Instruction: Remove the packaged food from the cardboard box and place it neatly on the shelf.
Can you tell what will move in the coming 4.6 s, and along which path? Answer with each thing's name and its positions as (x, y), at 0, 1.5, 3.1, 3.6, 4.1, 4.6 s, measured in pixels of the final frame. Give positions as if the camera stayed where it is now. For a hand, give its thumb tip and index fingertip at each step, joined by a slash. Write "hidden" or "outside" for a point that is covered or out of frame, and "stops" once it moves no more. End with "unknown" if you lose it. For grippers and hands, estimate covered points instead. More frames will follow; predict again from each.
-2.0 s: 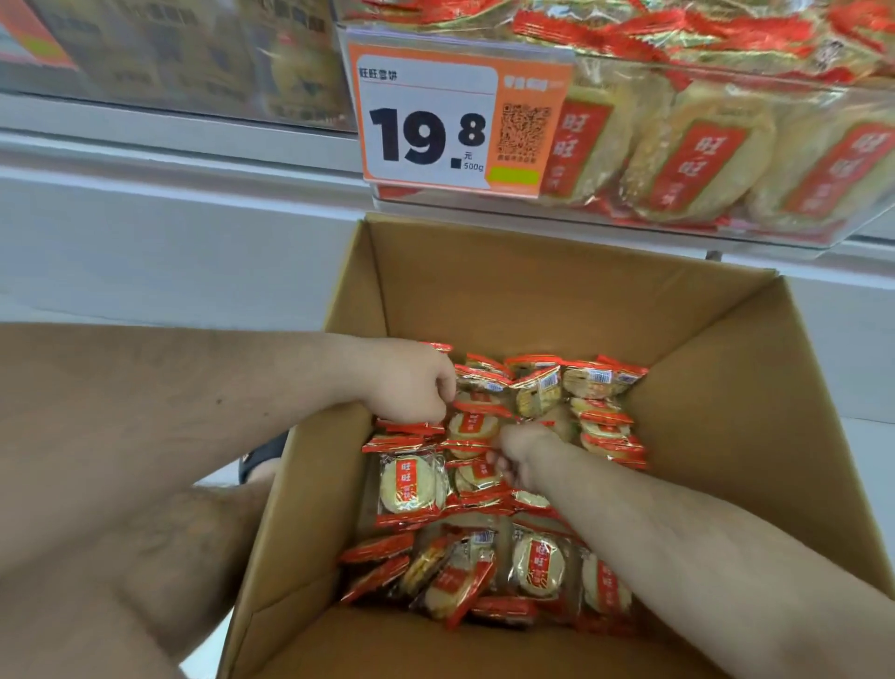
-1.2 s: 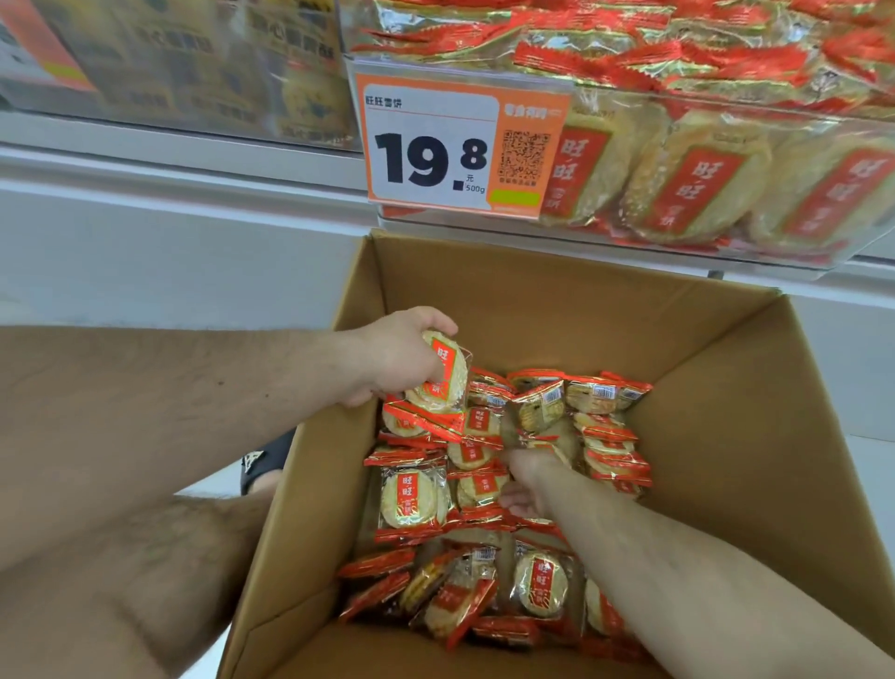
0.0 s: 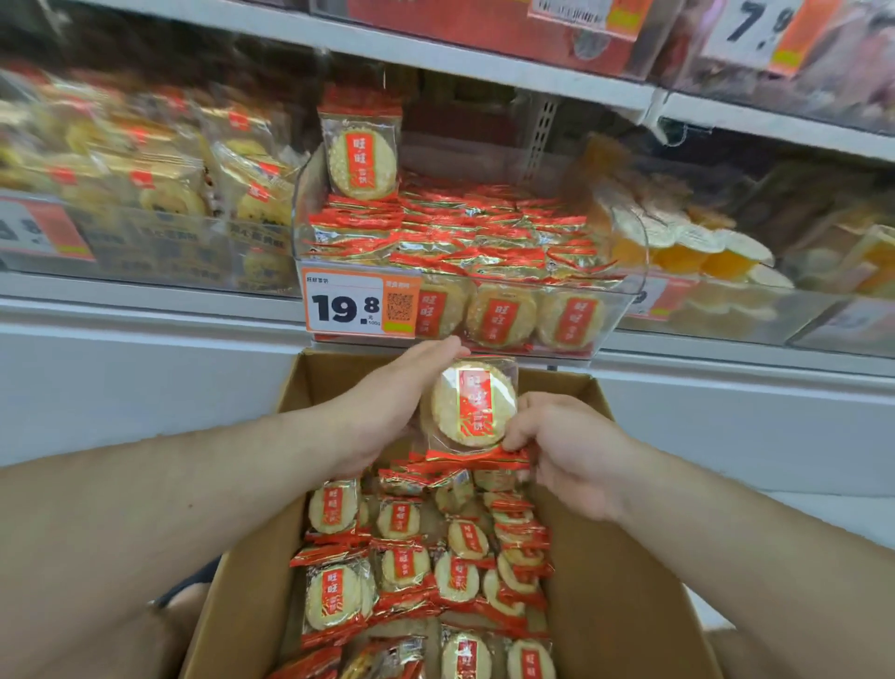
red-trimmed rice cracker packet: (471, 406) (365, 151) (355, 161) stops
red-trimmed rice cracker packet: (468, 539) (468, 539) (468, 539) (435, 504) (406, 472) (362, 481)
left hand: (462, 340)/(476, 353) (327, 235)/(300, 175) (399, 467)/(415, 445) unknown
right hand: (502, 449)/(505, 430) (373, 156)/(386, 141) (464, 455)/(466, 466) unknown

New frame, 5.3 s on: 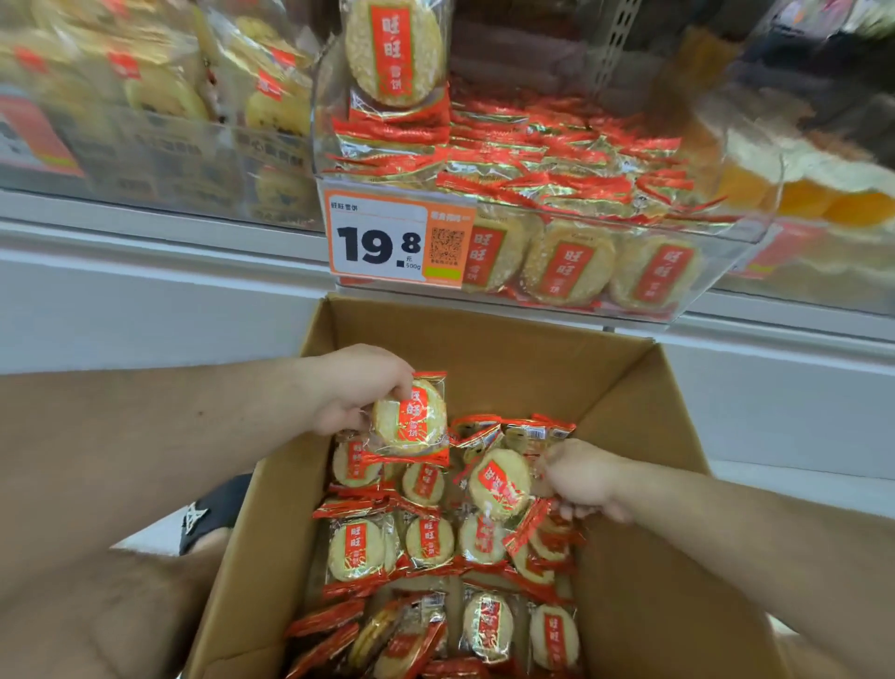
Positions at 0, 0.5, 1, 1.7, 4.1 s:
red-trimmed rice cracker packet: (410, 416) (466, 386) hidden hidden hidden
red-trimmed rice cracker packet: (501, 484) (518, 353) (496, 314) outside hidden
left hand: (404, 400)/(421, 386) (476, 276)/(500, 317) (518, 313)/(509, 230) (350, 124)/(278, 31) (378, 447)/(396, 432)
right hand: (542, 486)/(540, 488) (541, 402)/(539, 401) (539, 322)/(547, 297) (467, 10)/outside (370, 537)/(381, 533)

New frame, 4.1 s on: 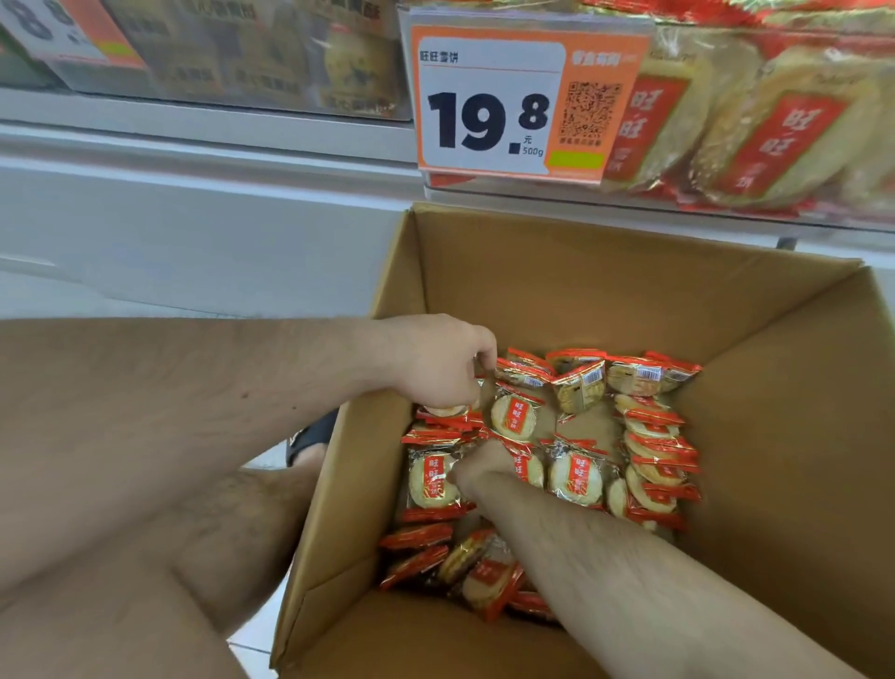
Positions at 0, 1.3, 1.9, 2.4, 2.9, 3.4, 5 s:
red-trimmed rice cracker packet: (435, 477) (492, 383) hidden hidden hidden hidden hidden
red-trimmed rice cracker packet: (576, 476) (564, 471) (644, 343) (698, 166) outside outside outside
left hand: (470, 385)/(489, 369) (482, 377)/(527, 341) (663, 270)/(662, 270) (709, 131)/outside outside outside (578, 402)/(595, 373)
right hand: (456, 467)/(467, 464) (553, 505)/(570, 432) (607, 432)/(650, 222) (753, 179)/(750, 89) outside outside (639, 458)/(643, 451)

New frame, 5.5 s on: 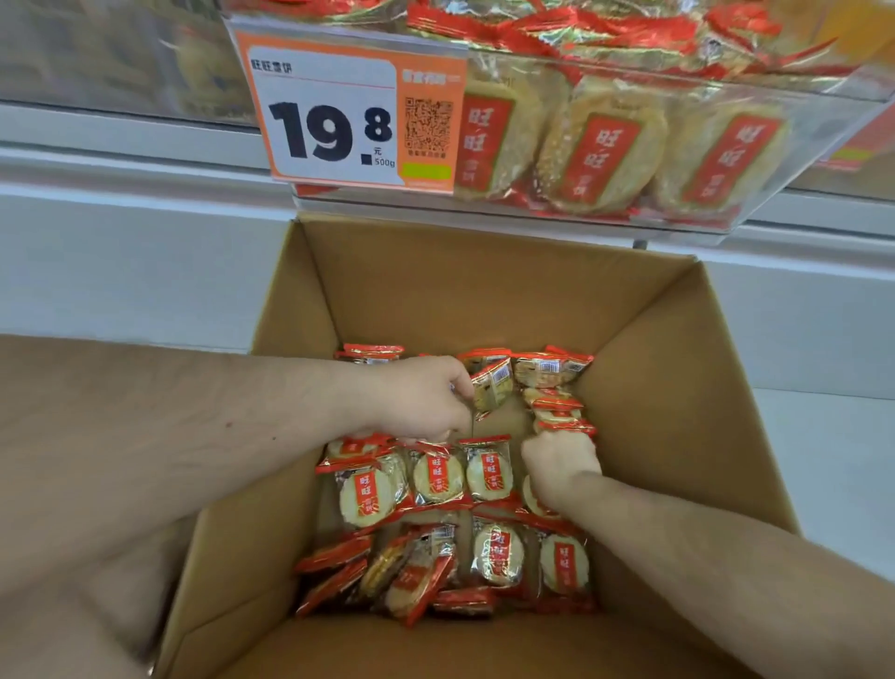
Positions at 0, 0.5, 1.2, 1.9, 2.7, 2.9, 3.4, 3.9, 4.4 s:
red-trimmed rice cracker packet: hidden hidden (546, 429) (572, 304) (765, 55) outside outside outside outside

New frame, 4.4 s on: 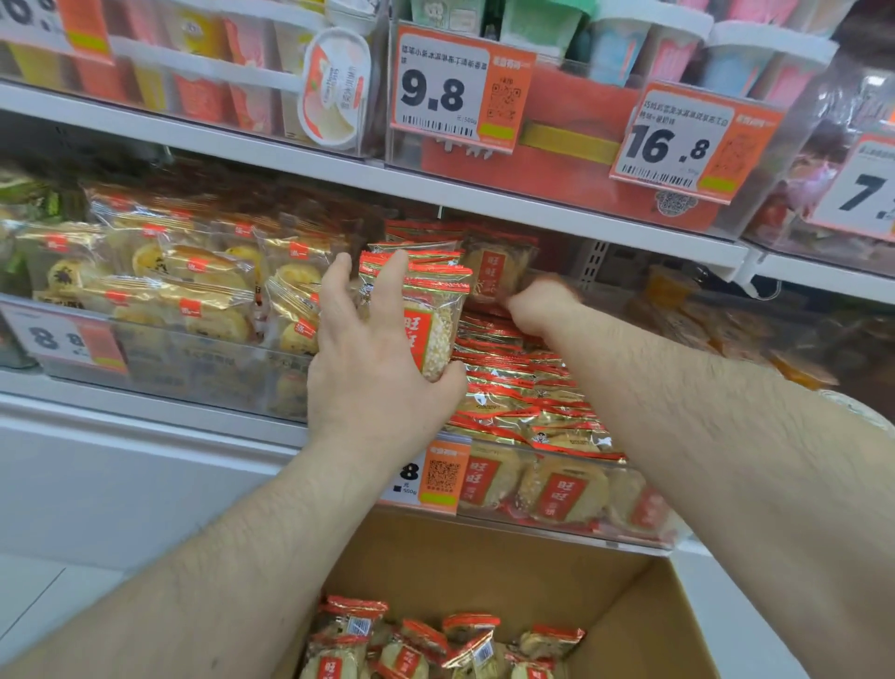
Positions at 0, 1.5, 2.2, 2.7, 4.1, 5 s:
red-trimmed rice cracker packet: (494, 272) hidden hidden hidden (512, 300) hidden
red-trimmed rice cracker packet: hidden hidden outside outside (574, 434) (497, 277)
left hand: (468, 361)/(402, 250) outside outside/(460, 658) outside/(446, 656) (513, 498)/(529, 353) (449, 401)/(442, 307)
right hand: (504, 295)/(516, 307) outside outside outside (582, 467)/(573, 437) (508, 288)/(513, 284)

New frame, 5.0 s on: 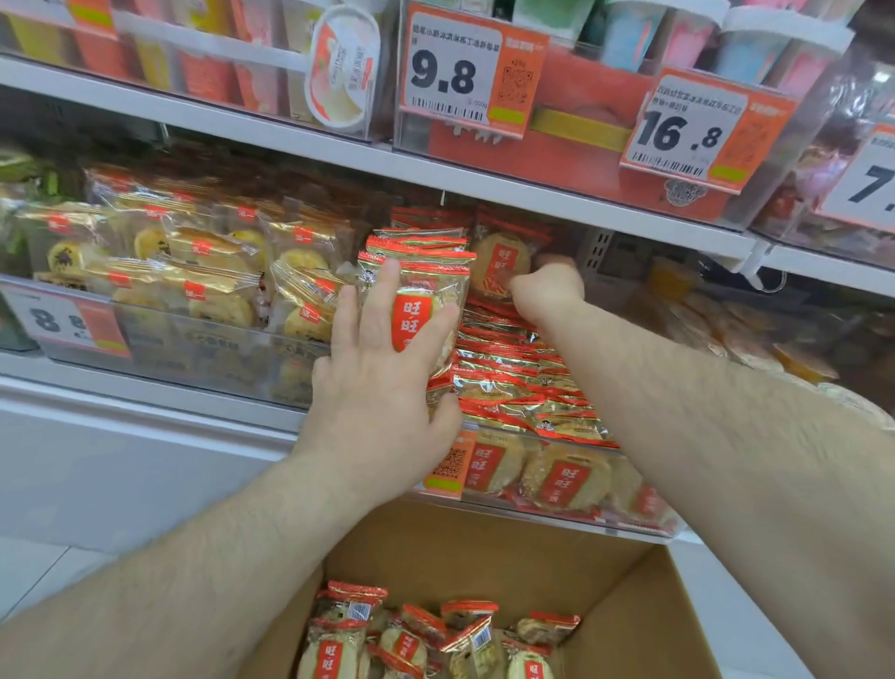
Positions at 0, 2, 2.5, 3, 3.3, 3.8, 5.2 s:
red-trimmed rice cracker packet: hidden hidden hidden outside outside outside (592, 574)
right hand: (513, 277)/(517, 273) outside outside (486, 674)/outside outside outside (568, 498)/(541, 475)

